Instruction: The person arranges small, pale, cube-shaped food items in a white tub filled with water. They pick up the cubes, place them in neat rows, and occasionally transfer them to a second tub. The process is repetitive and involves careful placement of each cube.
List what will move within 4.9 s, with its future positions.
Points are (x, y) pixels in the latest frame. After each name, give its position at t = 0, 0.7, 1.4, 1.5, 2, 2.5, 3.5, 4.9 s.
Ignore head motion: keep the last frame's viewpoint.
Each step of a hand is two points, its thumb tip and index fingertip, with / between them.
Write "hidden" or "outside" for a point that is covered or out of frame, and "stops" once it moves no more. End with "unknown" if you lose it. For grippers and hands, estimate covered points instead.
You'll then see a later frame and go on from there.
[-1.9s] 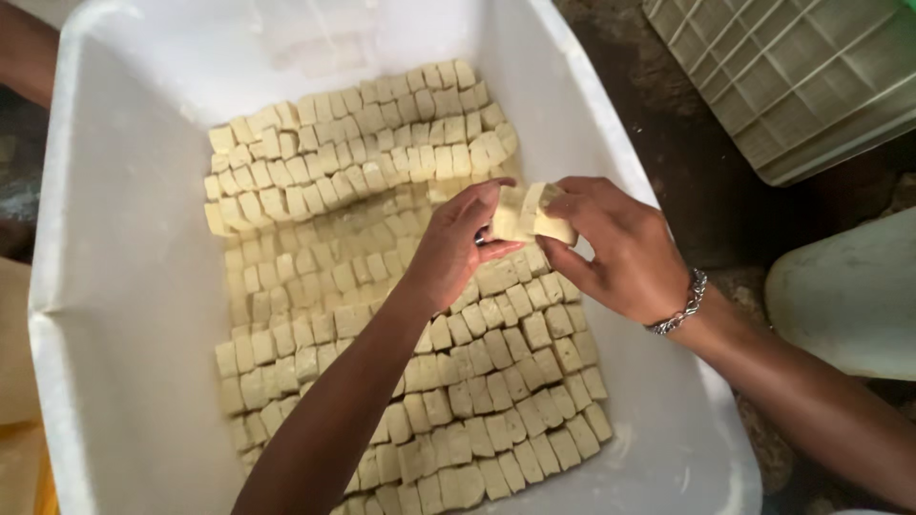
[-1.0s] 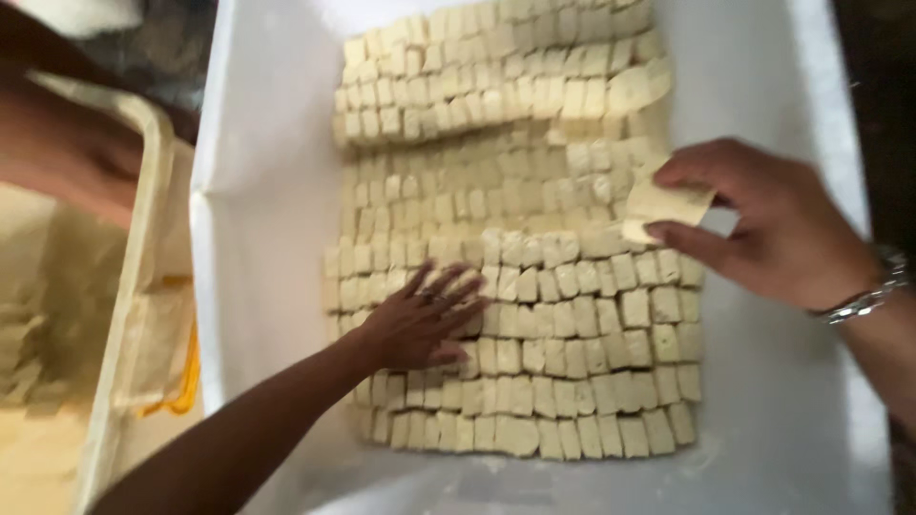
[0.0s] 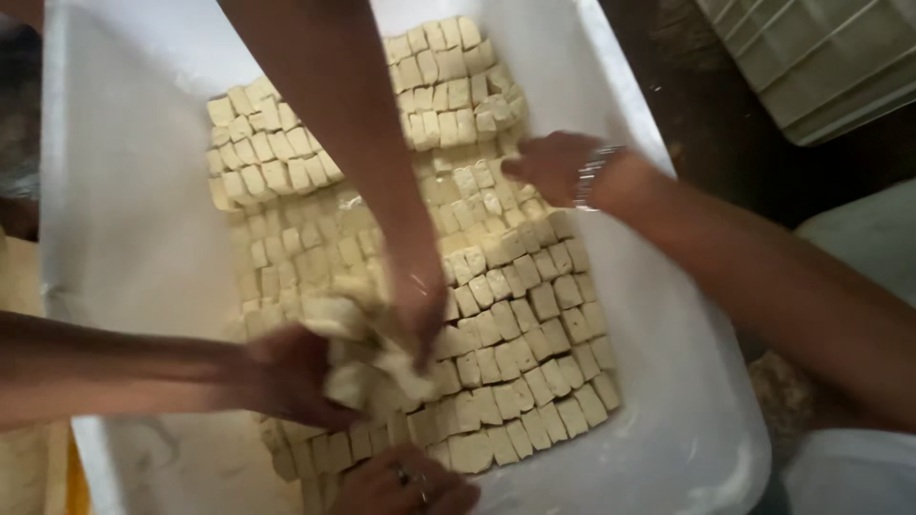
small stack of tofu cubes: (515, 160) (518, 188) (525, 198) (525, 198) (525, 198) (525, 198) hidden hidden
handful of tofu cubes: hidden (456, 267) (471, 249) (456, 248) (449, 254) (459, 314) hidden (466, 207)
handful of tofu cubes: hidden (376, 380) (361, 369) (366, 371) (382, 381) (389, 375) (585, 29) (442, 221)
left hand: (477, 504)/(474, 486) (389, 482)/(398, 443) (416, 413)/(422, 393) (407, 414)/(417, 394) (380, 392)/(397, 381) (381, 406)/(403, 370) (564, 20)/(542, 27) (448, 235)/(442, 205)
right hand: (543, 184)/(520, 173) (547, 207)/(523, 199) (480, 261)/(489, 240) (456, 249)/(466, 224) (445, 268)/(446, 230) (452, 338)/(448, 298) (487, 206)/(464, 191) (470, 214)/(469, 208)

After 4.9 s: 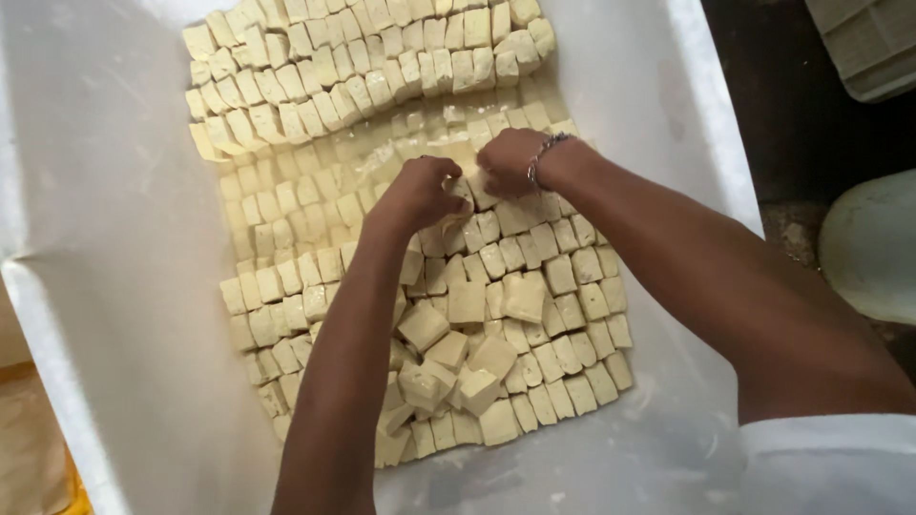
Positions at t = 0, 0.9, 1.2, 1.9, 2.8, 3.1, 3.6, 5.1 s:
handful of tofu cubes: (487, 183) (508, 203) (508, 203) hidden hidden hidden hidden hidden
handful of tofu cubes: (458, 196) (457, 214) (471, 217) hidden hidden hidden hidden hidden
small stack of tofu cubes: hidden (472, 313) (460, 304) (625, 125) (412, 192) (421, 211) stops
handful of tofu cubes: hidden hidden hidden hidden hidden hidden (351, 332) (327, 391)
left hand: (463, 211)/(458, 176) (447, 228)/(437, 213) (421, 289)/(425, 270) (576, 59)/(599, 102) (464, 57)/(446, 47) (347, 256)/(347, 234) (324, 324)/(330, 308) (322, 412)/(332, 375)
right hand: (489, 190)/(488, 182) (518, 319)/(497, 293) (482, 353)/(471, 324) (635, 174)/(658, 101) (418, 192)/(395, 169) (438, 224)/(423, 209) (469, 214)/(451, 194) (397, 330)/(390, 292)

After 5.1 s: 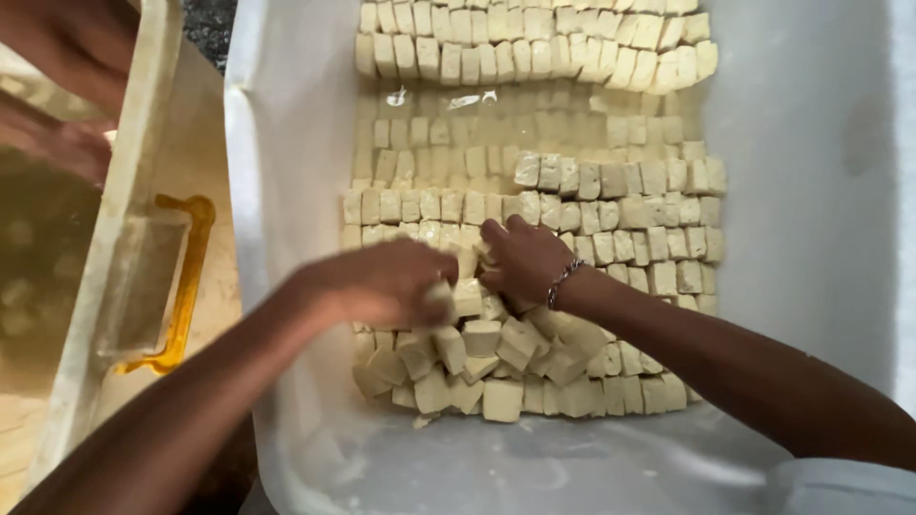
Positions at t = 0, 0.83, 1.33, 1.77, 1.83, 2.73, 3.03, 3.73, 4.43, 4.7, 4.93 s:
handful of tofu cubes: (444, 296) outside outside (795, 49) (800, 62) hidden hidden hidden hidden hidden hidden
stack of tofu cubes: hidden hidden hidden hidden hidden (574, 298) (562, 291) (611, 266) (807, 368) (815, 405) (795, 443)
left hand: (440, 311)/(447, 286) outside outside (805, 8)/(772, 27) (792, 39)/(767, 39) (460, 386)/(469, 369) (479, 418)/(468, 384) (471, 339)/(507, 335) (644, 335)/(711, 357) (679, 337)/(704, 319) (650, 337)/(651, 298)
right hand: (488, 276)/(491, 240) (509, 194)/(500, 171) (777, 46)/outside unknown

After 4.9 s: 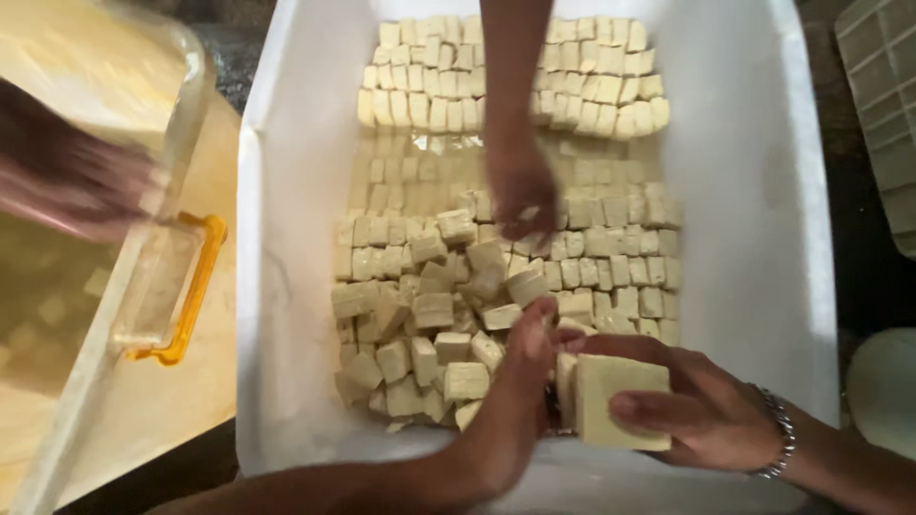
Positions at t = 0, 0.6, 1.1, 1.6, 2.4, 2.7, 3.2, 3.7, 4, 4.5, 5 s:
stack of tofu cubes: (615, 401) (511, 148) (400, 190) (420, 193) (429, 194) (429, 194) hidden hidden hidden hidden hidden
handful of tofu cubes: hidden hidden hidden hidden (438, 249) (432, 255) (439, 170) (409, 150) (403, 161) (390, 169) (366, 199)
stack of tofu cubes: hidden hidden hidden hidden (464, 258) (453, 256) (456, 263) (416, 302) (417, 296) (404, 123) (346, 144)
left hand: (523, 330)/(555, 310) (421, 342)/(416, 333) (381, 181)/(373, 169) (406, 199)/(402, 195) (437, 257)/(431, 237) (426, 237)/(432, 224) (440, 182)/(431, 151) (415, 157)/(401, 134) (407, 151)/(411, 134) (376, 111)/(408, 141) (337, 92)/(337, 113)
right hand: (602, 440)/(608, 379) (502, 187)/(517, 123) (416, 218)/(403, 205) (435, 195)/(408, 188) (488, 266)/(476, 251) (475, 267)/(474, 253) (474, 281)/(474, 255) (452, 329)/(426, 309) (443, 320)/(419, 289) (429, 168)/(460, 107) (368, 192)/(393, 113)

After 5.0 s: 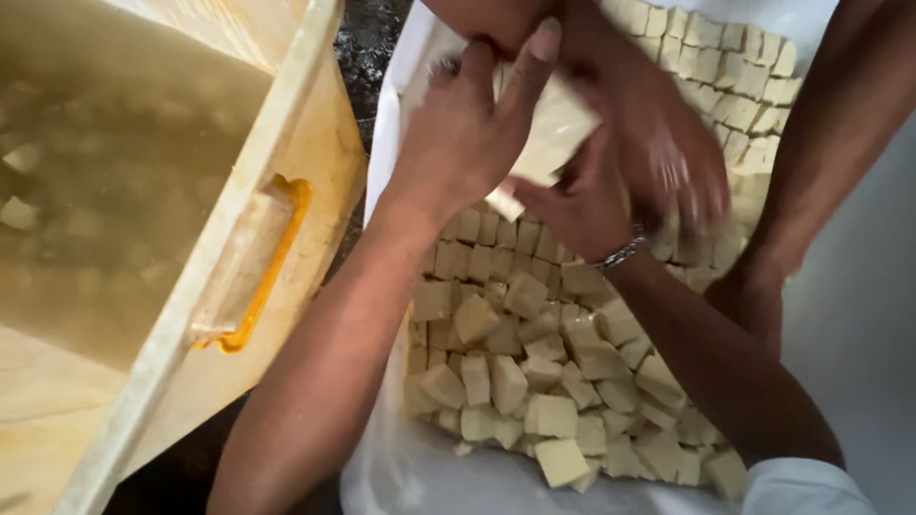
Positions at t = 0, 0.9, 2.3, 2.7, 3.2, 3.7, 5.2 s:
stack of tofu cubes: (551, 132) hidden (512, 187) (547, 188) (485, 170) stops
handful of tofu cubes: hidden hidden hidden hidden (627, 313) (657, 369) (708, 265)
handful of tofu cubes: hidden hidden hidden hidden (676, 374) (665, 392) (688, 341)
left hand: (548, 46)/(507, 67) (549, 56)/(519, 53) (524, 182)/(500, 180) (545, 179)/(517, 178) (611, 293)/(632, 270) (640, 379)/(646, 349) (712, 279)/(690, 254)
right hand: (505, 182)/(570, 87) (489, 114)/(447, 100) (511, 207)/(518, 194) (650, 232)/(628, 203) (678, 400)/(682, 372) (664, 429)/(668, 390) (664, 365)/(699, 320)

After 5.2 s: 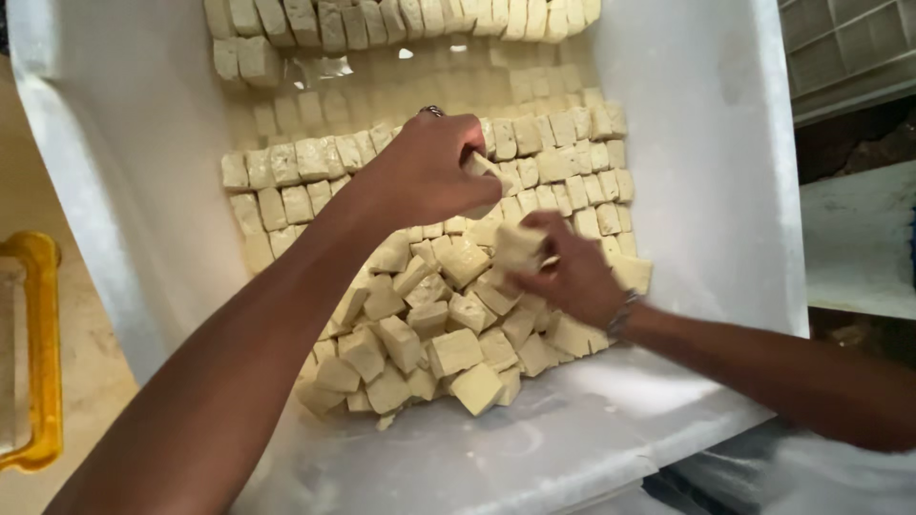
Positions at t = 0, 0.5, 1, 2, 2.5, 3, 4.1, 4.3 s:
handful of tofu cubes: (485, 177) (505, 148) (509, 74) (520, 81) (528, 91) (538, 78) (533, 94) (533, 94)
handful of tofu cubes: (520, 248) (489, 255) (600, 74) (546, 72) (559, 84) (563, 75) (585, 84) (585, 84)
left hand: (490, 191)/(470, 173) (510, 142)/(496, 128) (515, 60)/(503, 51) (514, 74)/(505, 70) (532, 76)/(505, 92) (529, 59)/(517, 71) (480, 228)/(473, 222) (472, 266)/(468, 247)
right hand: (506, 280)/(524, 223) (491, 313)/(494, 245) (600, 116)/(584, 56) (536, 99)/(541, 79) (584, 87)/(591, 86) (574, 69)/(557, 68) (571, 283)/(551, 266) (561, 281)/(545, 266)

